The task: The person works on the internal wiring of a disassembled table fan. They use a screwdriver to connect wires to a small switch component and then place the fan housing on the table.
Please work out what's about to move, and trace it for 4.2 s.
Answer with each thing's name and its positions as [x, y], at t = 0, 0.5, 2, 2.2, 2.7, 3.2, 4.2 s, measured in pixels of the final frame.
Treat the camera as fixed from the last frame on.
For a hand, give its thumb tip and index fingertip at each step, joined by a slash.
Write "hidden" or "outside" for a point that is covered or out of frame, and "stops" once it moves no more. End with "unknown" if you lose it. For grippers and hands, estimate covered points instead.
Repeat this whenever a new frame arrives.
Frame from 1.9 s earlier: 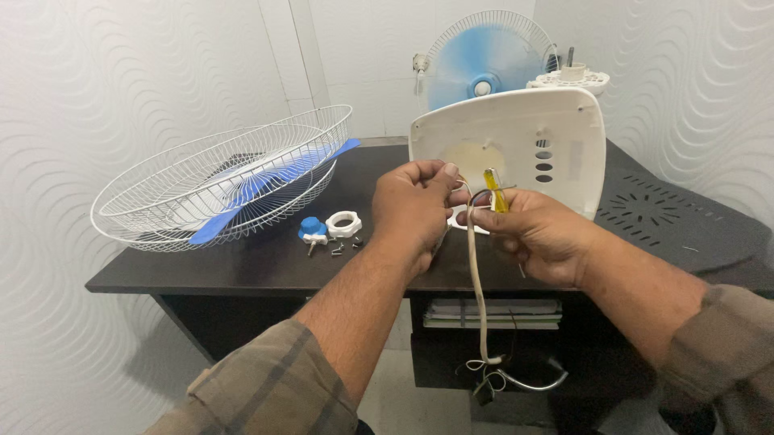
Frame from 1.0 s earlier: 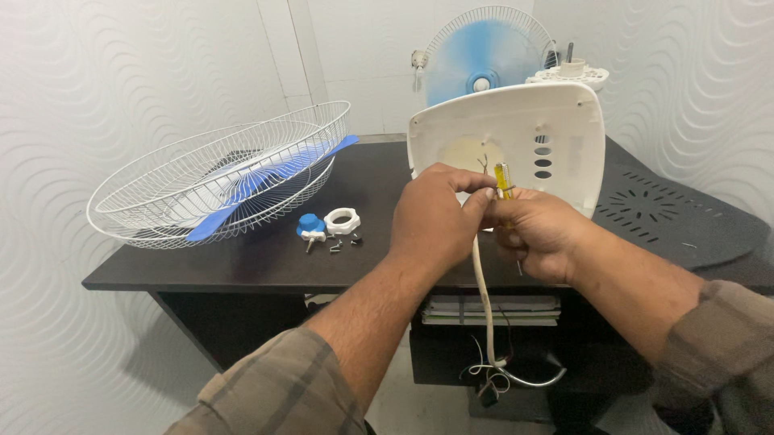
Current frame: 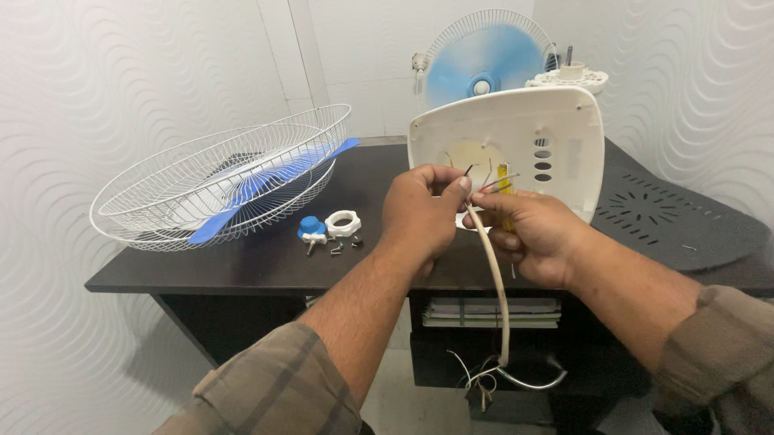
yellow-handled screwdriver: [505, 198] [524, 177] [496, 186] [517, 182] [524, 168] [525, 161] [512, 168]
beige cable with loose wires: [499, 285] [520, 284] [513, 285] [512, 284] [511, 287] [505, 285] [499, 291]
left hand: [466, 184]/[463, 184] [468, 187]/[460, 171] [469, 193]/[469, 198] [466, 192]/[469, 201] [474, 194]/[476, 203] [471, 200]/[476, 207] [473, 203]/[476, 211]
right hand: [478, 193]/[470, 203] [486, 185]/[487, 185] [480, 202]/[482, 217] [481, 202]/[477, 195] [484, 178]/[477, 181] [495, 168]/[489, 183] [485, 175]/[478, 192]

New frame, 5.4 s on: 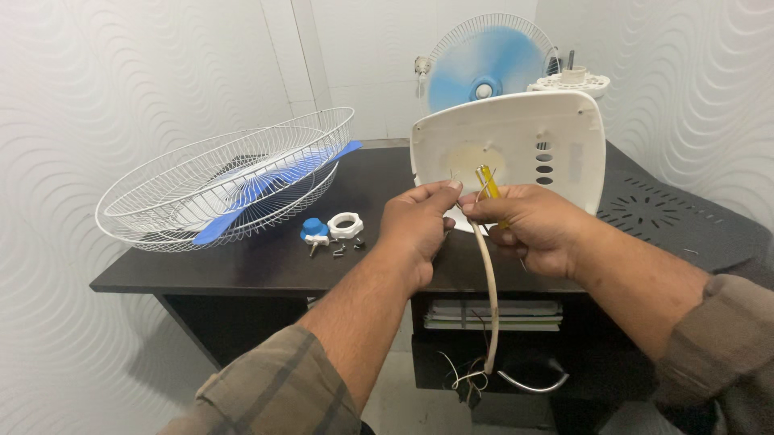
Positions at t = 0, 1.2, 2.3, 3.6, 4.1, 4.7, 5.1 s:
yellow-handled screwdriver: [492, 190] [494, 187] [488, 200] [487, 208] stops
beige cable with loose wires: [492, 290] [501, 292] [508, 298] [511, 302] stops
left hand: [459, 186]/[462, 188] [436, 183]/[450, 190] [442, 189]/[456, 193] [464, 194]/[464, 221] [455, 199]/[463, 206] [460, 196]/[468, 205] [460, 203]/[471, 209]
right hand: [465, 203]/[469, 209] [469, 201]/[474, 212] [464, 214]/[474, 229] [463, 224]/[473, 235] [467, 222]/[472, 233] stops

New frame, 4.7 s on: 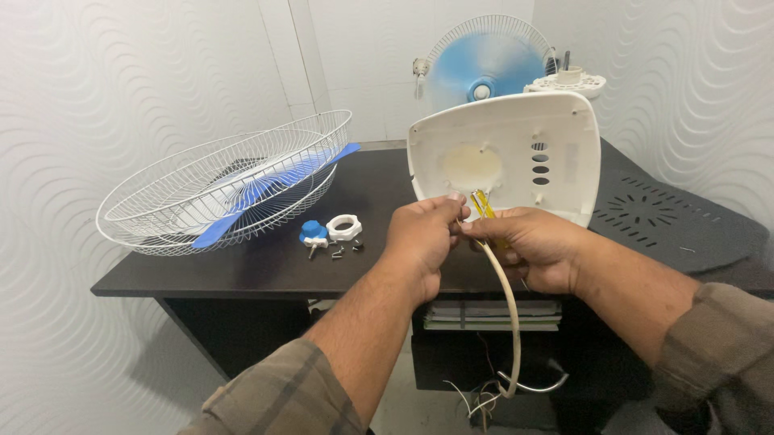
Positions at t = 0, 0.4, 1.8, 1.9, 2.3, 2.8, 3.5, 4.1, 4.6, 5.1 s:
left hand: [458, 197]/[467, 206] [458, 204]/[469, 209] [483, 218]/[476, 233] [478, 220]/[472, 236] [463, 207]/[467, 220] [452, 207]/[436, 194] [466, 202]/[459, 210] [450, 184]/[452, 198] [444, 186]/[457, 202] [463, 212]/[467, 217]
right hand: [466, 224]/[466, 235] [468, 227]/[467, 237] [468, 241]/[474, 243] [469, 240]/[475, 242] [466, 216]/[468, 238] [471, 217]/[469, 230] [462, 226]/[469, 238] [463, 225]/[471, 237] [462, 230]/[476, 243] [468, 221]/[473, 241]

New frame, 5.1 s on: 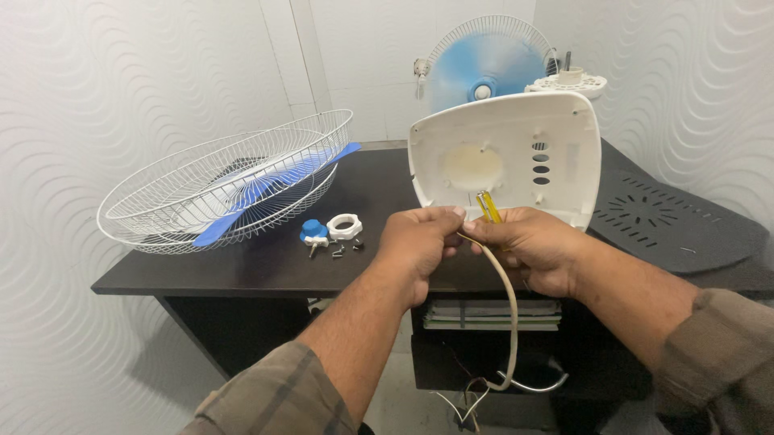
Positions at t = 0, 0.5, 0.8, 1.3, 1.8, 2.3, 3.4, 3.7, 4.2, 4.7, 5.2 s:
yellow-handled screwdriver: [490, 210] [492, 212] [492, 213] [488, 213] [475, 224] stops
left hand: [462, 211]/[467, 217] [453, 217]/[451, 213] [435, 208]/[437, 209] [417, 205]/[421, 217] [424, 212]/[428, 239] [437, 230]/[433, 246] [431, 233]/[435, 248] [429, 236]/[437, 243] [439, 220]/[432, 250] [434, 229]/[435, 247] [421, 220]/[434, 240]
right hand: [468, 220]/[473, 240] [471, 220]/[475, 239] [467, 229]/[480, 244] [465, 227]/[478, 242] [455, 241]/[466, 250] stops

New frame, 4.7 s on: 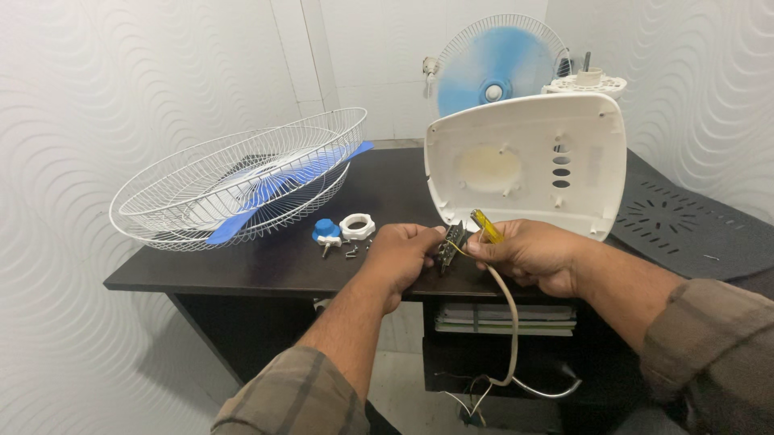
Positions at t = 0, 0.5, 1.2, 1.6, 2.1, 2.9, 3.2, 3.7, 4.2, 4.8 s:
left hand: [445, 230]/[446, 248] [432, 221]/[444, 241] [448, 216]/[446, 246] [451, 227]/[451, 241] [446, 227]/[452, 239] [447, 228]/[447, 244] [431, 210]/[446, 238] [447, 230]/[450, 245] [430, 223]/[449, 238] [449, 231]/[453, 244]

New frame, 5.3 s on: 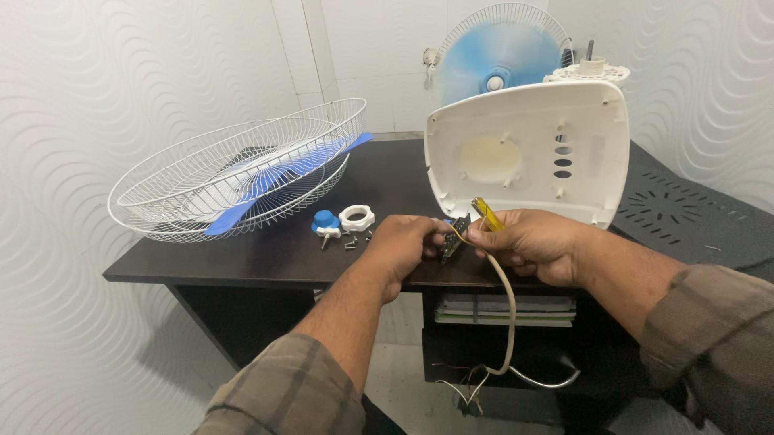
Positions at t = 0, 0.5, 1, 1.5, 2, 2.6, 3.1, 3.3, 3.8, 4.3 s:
left hand: [438, 221]/[452, 232] [446, 224]/[452, 236] [442, 222]/[458, 226] [459, 214]/[462, 227] [451, 225]/[457, 232] [442, 215]/[459, 230] [452, 225]/[459, 233] [446, 228]/[457, 237] [440, 221]/[454, 229] [444, 186]/[448, 207]

